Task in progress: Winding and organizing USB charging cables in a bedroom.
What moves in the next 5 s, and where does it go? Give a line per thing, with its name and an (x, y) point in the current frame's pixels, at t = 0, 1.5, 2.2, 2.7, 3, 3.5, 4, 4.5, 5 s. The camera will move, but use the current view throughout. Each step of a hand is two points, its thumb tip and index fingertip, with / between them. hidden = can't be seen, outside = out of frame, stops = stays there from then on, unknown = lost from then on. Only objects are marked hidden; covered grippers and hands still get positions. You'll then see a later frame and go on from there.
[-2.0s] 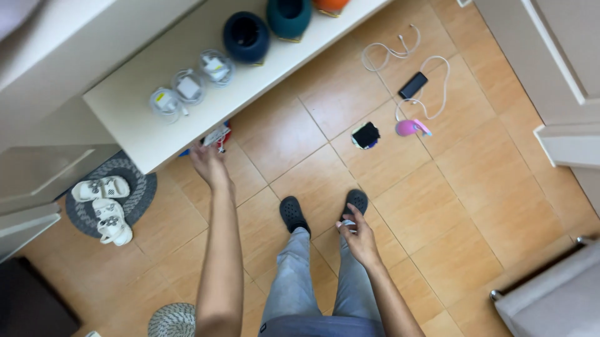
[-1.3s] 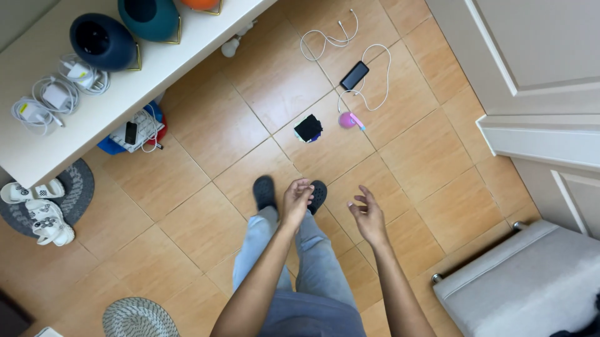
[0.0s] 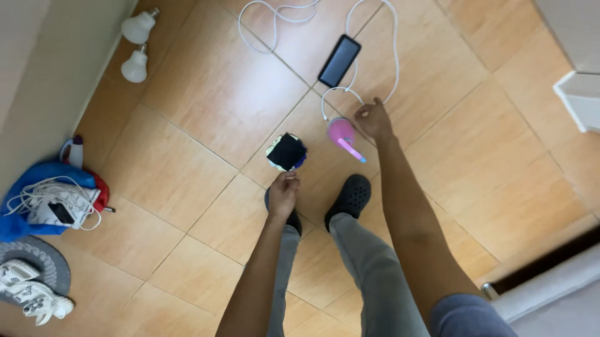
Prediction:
white USB cable: (380, 66) (520, 153) (564, 310) outside outside outside outside outside outside
left hand: (295, 180)/(295, 174) outside/(301, 318) outside unknown
right hand: (355, 116)/(359, 118) (537, 208)/(516, 192) outside unknown

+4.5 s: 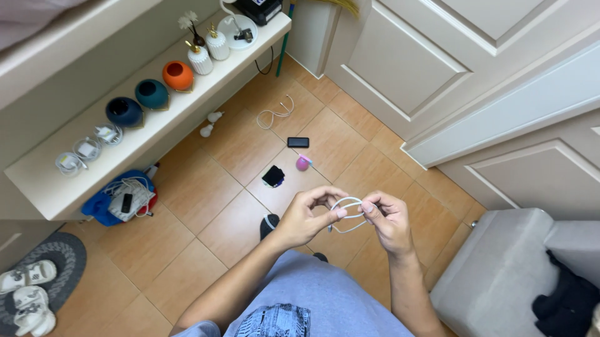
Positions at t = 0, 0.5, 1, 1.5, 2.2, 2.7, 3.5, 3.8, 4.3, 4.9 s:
white USB cable: (348, 212) (372, 258) (341, 249) (247, 241) (240, 247) (226, 223) (280, 205) (276, 215) (241, 233) (209, 268)
left hand: (343, 210)/(347, 199) (375, 268)/(376, 254) (319, 252)/(327, 246) (226, 258)/(242, 258) (219, 264)/(231, 261) (209, 230)/(211, 220) (266, 217)/(271, 210) (261, 226)/(272, 214) (228, 236)/(240, 219) (204, 254)/(217, 259)
right hand: (363, 205)/(360, 210) (398, 243)/(393, 247) (374, 232)/(369, 237) (275, 223)/(262, 219) (266, 232)/(260, 240) (257, 212)/(252, 223) (296, 188)/(292, 198) (294, 188)/(286, 197) (249, 221)/(253, 220) (219, 243)/(223, 244)

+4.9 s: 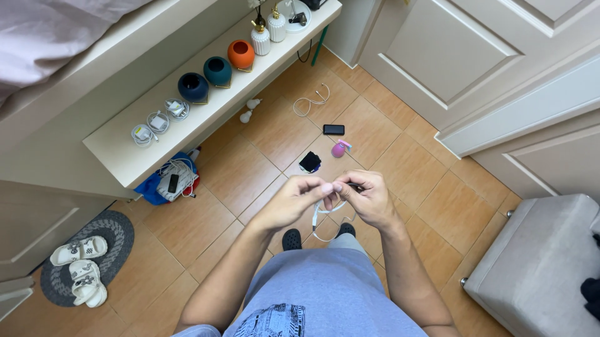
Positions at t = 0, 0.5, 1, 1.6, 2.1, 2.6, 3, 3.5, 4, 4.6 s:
white USB cable: (327, 208) (360, 207) (465, 240) (474, 251) (436, 224) (376, 187) (380, 166) (371, 153) (431, 218) (456, 240)
left hand: (329, 190)/(335, 199) (358, 193)/(367, 216) (454, 226)/(458, 247) (462, 245)/(461, 258) (427, 228)/(426, 236) (367, 189)/(368, 195) (376, 187)/(393, 171) (381, 173)/(391, 140) (434, 217)/(426, 234) (471, 243)/(471, 258)
right hand: (335, 185)/(334, 189) (373, 196)/(368, 195) (466, 230)/(455, 226) (473, 236)/(466, 231) (446, 227)/(439, 220) (391, 186)/(390, 177) (379, 160)/(373, 158) (365, 186)/(359, 188) (433, 220)/(421, 217) (461, 218)/(455, 216)

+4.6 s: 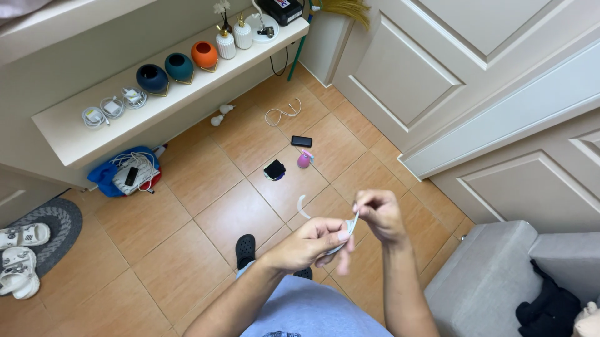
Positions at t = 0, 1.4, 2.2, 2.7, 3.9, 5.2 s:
white USB cable: (345, 234) (280, 184) (348, 223) (309, 196) (256, 173) (366, 239)
left hand: (347, 233)/(349, 249) (273, 185)/(265, 203) (332, 215)/(345, 234) (325, 208)/(327, 211) (249, 148)/(251, 173) (359, 230)/(363, 252)
right hand: (357, 216)/(355, 215) (282, 188)/(283, 174) (366, 207)/(354, 215) (313, 240)/(307, 242) (273, 171)/(268, 180) (370, 243)/(361, 238)

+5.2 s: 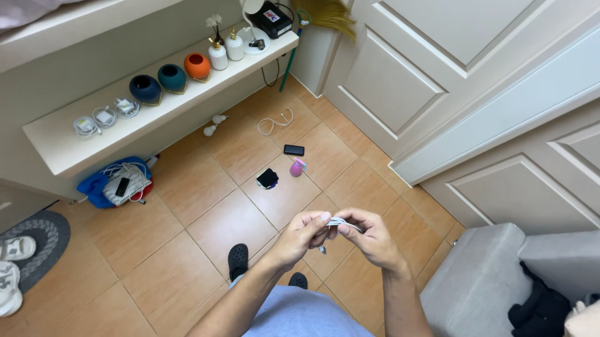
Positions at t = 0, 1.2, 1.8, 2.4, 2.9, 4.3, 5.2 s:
white USB cable: (335, 224) (268, 165) (244, 148) (285, 180) (316, 213) (232, 181) (272, 195)
left hand: (326, 215)/(332, 236) (251, 147)/(247, 169) (255, 152)/(256, 154) (281, 180)/(279, 194) (310, 197)/(312, 212) (229, 159)/(234, 176) (268, 170)/(271, 187)
right hand: (338, 228)/(331, 225) (290, 163)/(286, 169) (246, 197)/(242, 199) (288, 185)/(288, 184) (328, 196)/(323, 195) (247, 173)/(242, 168) (280, 184)/(277, 182)

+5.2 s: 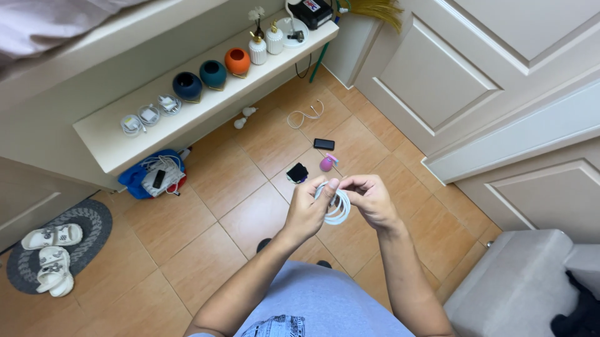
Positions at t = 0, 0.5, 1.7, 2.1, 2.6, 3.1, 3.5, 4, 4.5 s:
white USB cable: (334, 205) (367, 213) (300, 181) (297, 195) (296, 208) (332, 232) (351, 242) (338, 228) (244, 187)
left hand: (333, 180)/(334, 197) (369, 195)/(361, 210) (307, 160)/(303, 178) (303, 169)/(299, 191) (299, 184)/(298, 203) (338, 215)/(335, 216) (354, 223)/(354, 225) (342, 215)/(341, 210) (236, 180)/(241, 178)
right hand: (341, 194)/(336, 190) (369, 218)/(366, 207) (314, 173)/(311, 167) (316, 182)/(307, 171) (312, 199)/(308, 183) (351, 224)/(347, 210) (368, 236)/(361, 223) (349, 218)/(349, 212) (258, 183)/(259, 176)

